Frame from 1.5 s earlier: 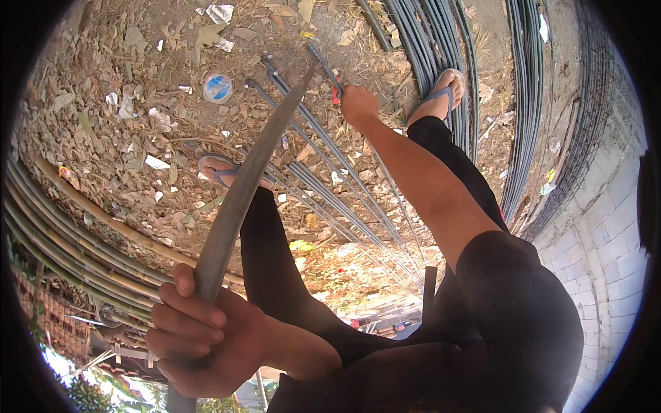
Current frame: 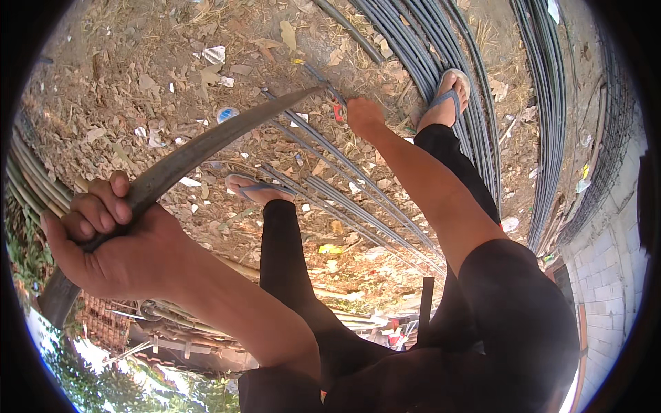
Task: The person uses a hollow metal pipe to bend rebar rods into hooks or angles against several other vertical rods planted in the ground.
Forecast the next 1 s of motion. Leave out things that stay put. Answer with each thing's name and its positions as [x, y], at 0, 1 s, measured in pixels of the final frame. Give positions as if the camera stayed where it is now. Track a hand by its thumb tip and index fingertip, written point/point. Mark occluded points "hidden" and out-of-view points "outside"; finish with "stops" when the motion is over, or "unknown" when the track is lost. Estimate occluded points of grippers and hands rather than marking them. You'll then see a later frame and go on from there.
long hollow metal pipe: [191, 153] [162, 90]
steel rebar rod: [374, 145] [387, 160]
right hand: [354, 113]/[352, 111] [358, 107]/[364, 104]

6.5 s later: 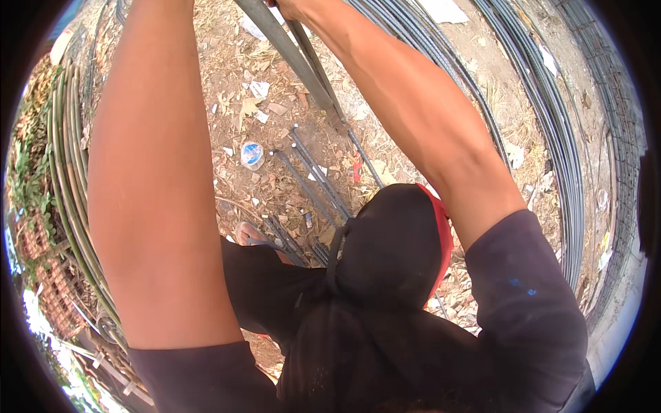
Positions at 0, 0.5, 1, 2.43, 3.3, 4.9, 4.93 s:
long hollow metal pipe: [281, 43] [278, 40] [276, 36] [167, 16] outside [211, 247] [195, 262]
dark metal bending pipe: [310, 54] [366, 119] [353, 97] [349, 162] [383, 205] [224, 252] [216, 268]
right hand: outside [475, 55]/[341, 77] [375, 67]/[345, 77] [351, 202]/[370, 208] [396, 238]/[404, 253] [177, 295]/[186, 298] [165, 300]/[173, 302]

